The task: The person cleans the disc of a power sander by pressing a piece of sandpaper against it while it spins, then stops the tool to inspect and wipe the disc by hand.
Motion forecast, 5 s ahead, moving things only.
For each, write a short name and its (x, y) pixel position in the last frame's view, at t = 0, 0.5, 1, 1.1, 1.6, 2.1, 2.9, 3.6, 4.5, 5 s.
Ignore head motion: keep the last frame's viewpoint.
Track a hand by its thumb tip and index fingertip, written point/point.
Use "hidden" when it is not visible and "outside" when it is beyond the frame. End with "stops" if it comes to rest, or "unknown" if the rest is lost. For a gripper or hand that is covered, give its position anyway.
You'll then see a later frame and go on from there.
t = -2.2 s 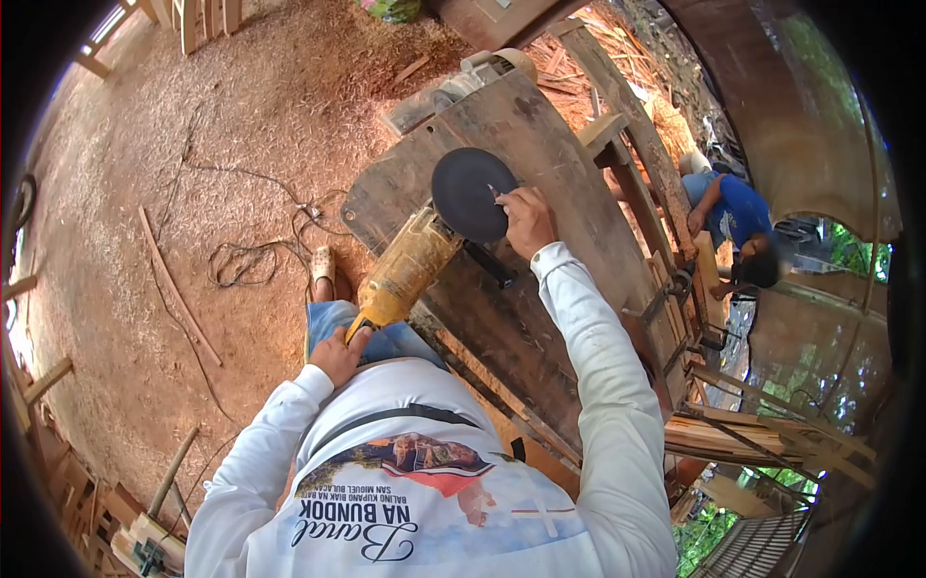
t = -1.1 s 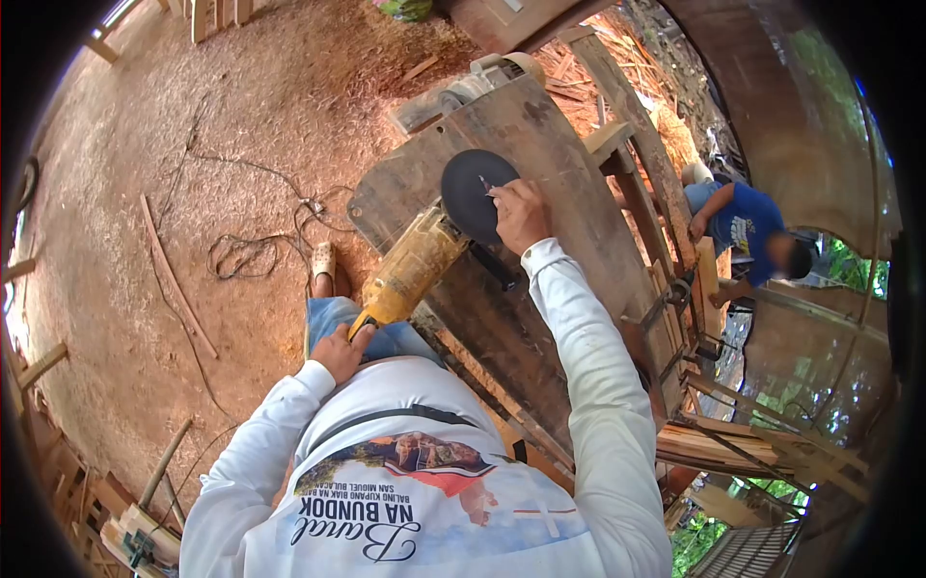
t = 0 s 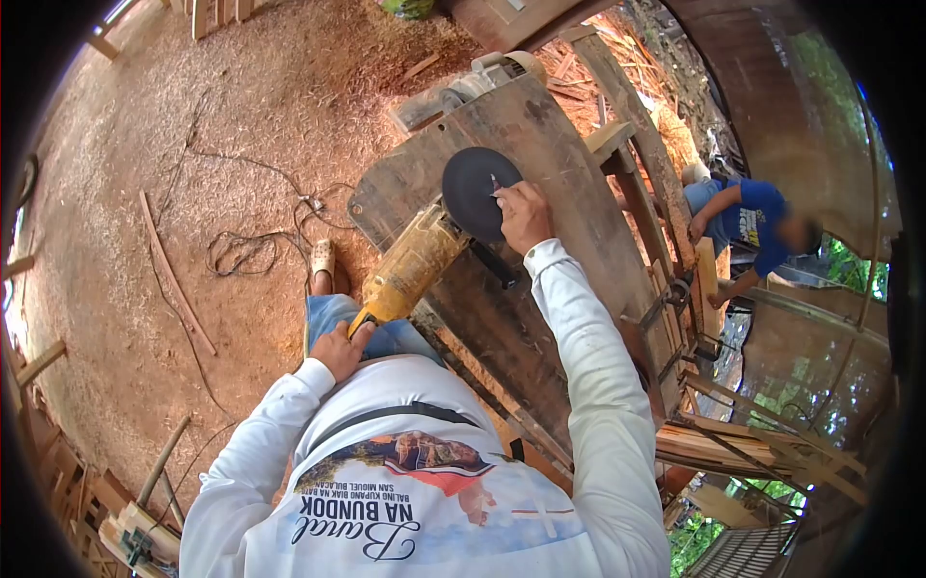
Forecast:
yellow power sander with black disc: (431, 246) (430, 246) (431, 242) (435, 240) (420, 229) (422, 228) (421, 233) stops
small reddish-brown sandpaper piece: (496, 186) (506, 193) (605, 226) (585, 251) (509, 343) (507, 339) (508, 338) (512, 338) (514, 339) (505, 336)
left hand: (368, 337)/(371, 327) (369, 334)/(368, 325) (371, 325)/(353, 328) (379, 335)/(371, 327) (367, 325)/(352, 317) (385, 311)/(369, 303) (392, 308)/(376, 300) (390, 309)/(374, 301) (400, 306)/(385, 298) (366, 329)/(352, 322)
right hand: (504, 199)/(499, 195) (513, 206)/(509, 202) (612, 227)/(608, 221) (595, 258)/(595, 251) (517, 340)/(514, 334) (516, 339)/(515, 335) (517, 339)/(516, 335) (520, 340)/(519, 336) (521, 341)/(521, 338) (514, 336)/(514, 333)

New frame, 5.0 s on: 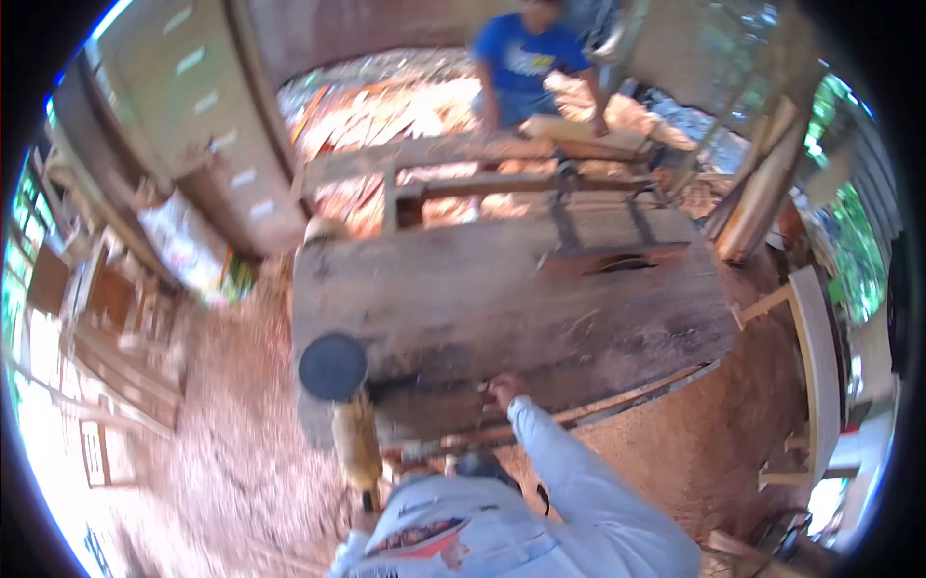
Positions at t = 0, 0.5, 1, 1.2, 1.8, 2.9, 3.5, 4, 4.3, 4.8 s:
right hand: (493, 385)/(491, 382) (490, 385)/(488, 383) (495, 386)/(494, 383) (488, 387)/(487, 384) (489, 386)/(489, 384) (491, 384)/(491, 382) (491, 385)/(490, 382) (493, 384)/(491, 382) (500, 381)/(497, 377) (395, 411)/(374, 371)

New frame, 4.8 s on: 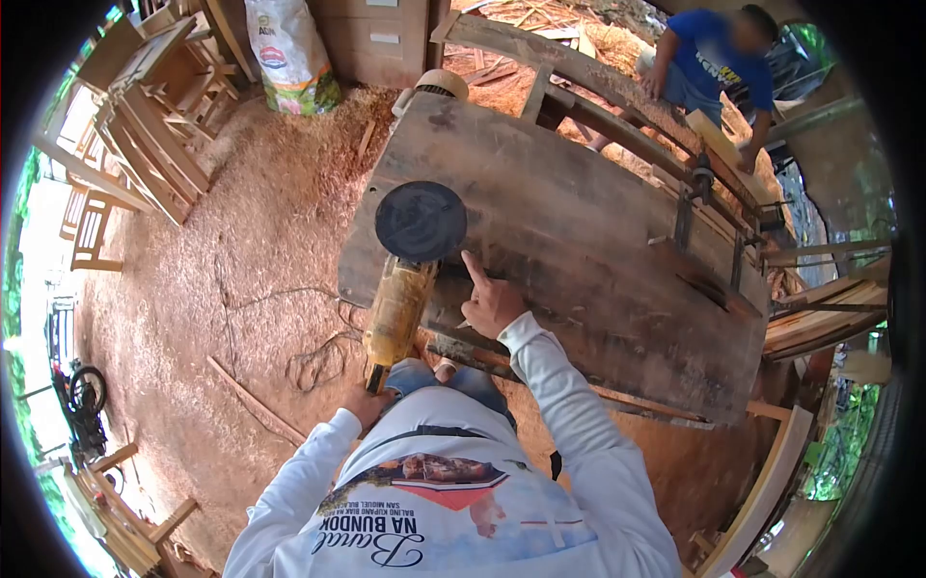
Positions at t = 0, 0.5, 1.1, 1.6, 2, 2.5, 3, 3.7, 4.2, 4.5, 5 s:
right hand: (472, 305)/(470, 251) (456, 291)/(449, 235) (465, 268)/(467, 219) (463, 247)/(456, 205) (470, 249)/(455, 217) (468, 234)/(457, 203) (474, 287)/(447, 237) (474, 289)/(456, 240) (467, 291)/(442, 246) (451, 283)/(432, 232) (443, 287)/(431, 233)

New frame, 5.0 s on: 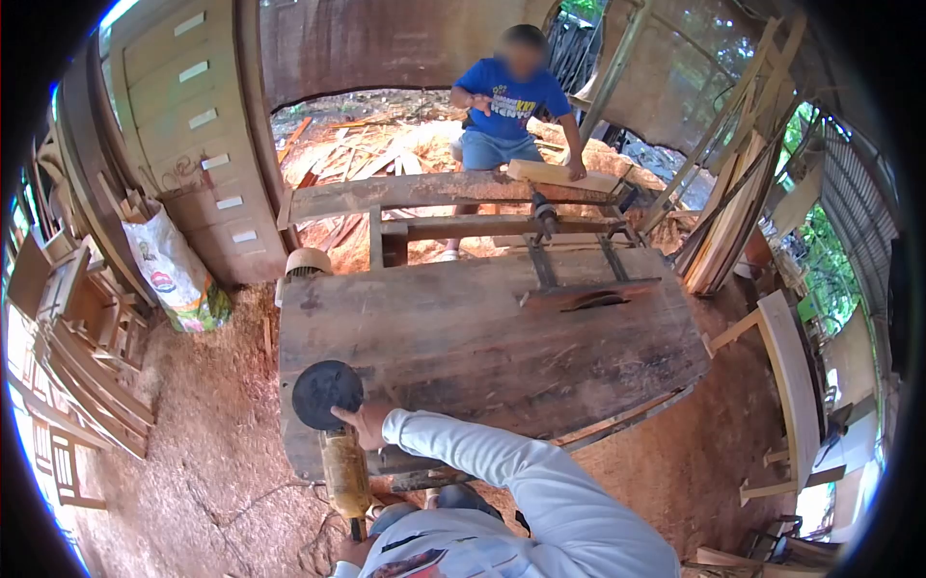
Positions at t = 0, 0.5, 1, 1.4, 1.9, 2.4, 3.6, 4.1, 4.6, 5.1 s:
small reddish-brown sandpaper piece: hidden hidden hidden hidden (419, 438) (404, 405) (334, 374) (345, 390) stops
left hand: (376, 536)/(368, 540) (373, 534)/(368, 539) (366, 526)/(369, 538) (357, 526)/(371, 534) (359, 524)/(373, 534) (358, 523)/(373, 538) (362, 524)/(369, 530) (368, 529)/(369, 522) stops
right hand: (363, 438)/(335, 403) (377, 427)/(368, 416) (416, 459)/(410, 450) (421, 450)/(411, 447) (422, 433)/(412, 424) (406, 401)/(399, 395) (344, 370)/(338, 365) (360, 388)/(351, 389) (363, 393)/(352, 394) (364, 395)/(353, 396)

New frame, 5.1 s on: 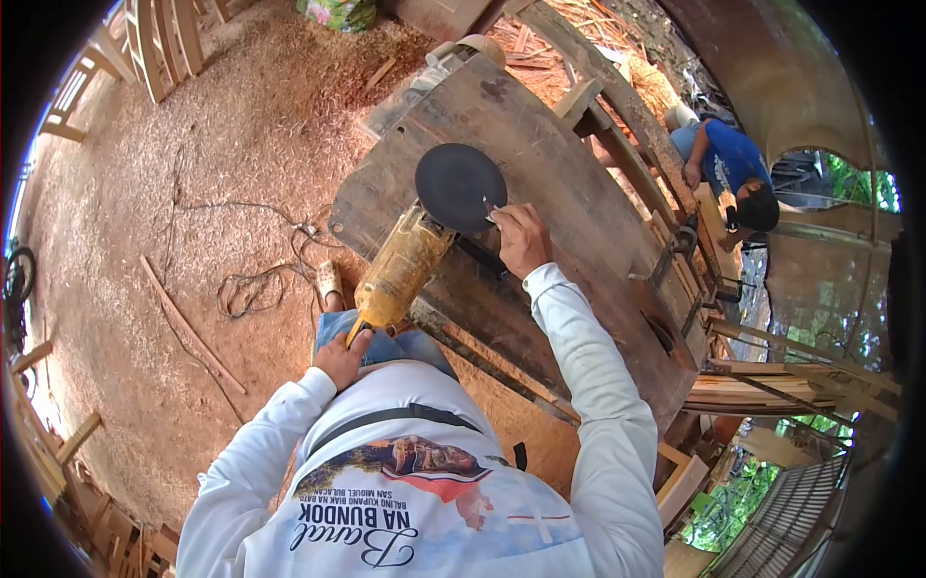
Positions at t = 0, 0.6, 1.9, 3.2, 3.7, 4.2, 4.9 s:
small reddish-brown sandpaper piece: (489, 208) (488, 210) (501, 209) (505, 214) (494, 207) (491, 206) (519, 209)
right hand: (506, 224)/(496, 215) (500, 226)/(494, 218) (504, 225)/(502, 212) (505, 224)/(507, 212) (503, 225)/(497, 213) (501, 223)/(495, 214) (527, 205)/(527, 196)

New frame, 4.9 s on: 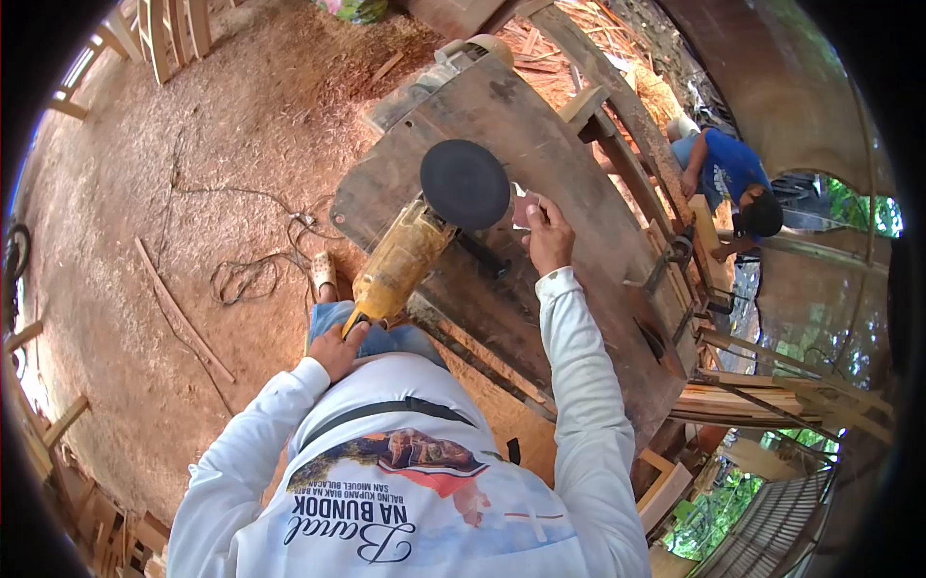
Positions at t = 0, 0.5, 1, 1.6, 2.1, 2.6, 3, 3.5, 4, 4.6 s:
small reddish-brown sandpaper piece: (524, 210) (534, 220) (540, 218) (502, 206) (503, 207) (503, 205) (503, 206) (499, 204) stops
right hand: (532, 207)/(532, 197) (543, 222)/(542, 207) (548, 225)/(554, 205) (516, 224)/(503, 207) (518, 228)/(503, 211) (518, 224)/(502, 208) (517, 223)/(503, 208) (512, 221)/(499, 209) stops

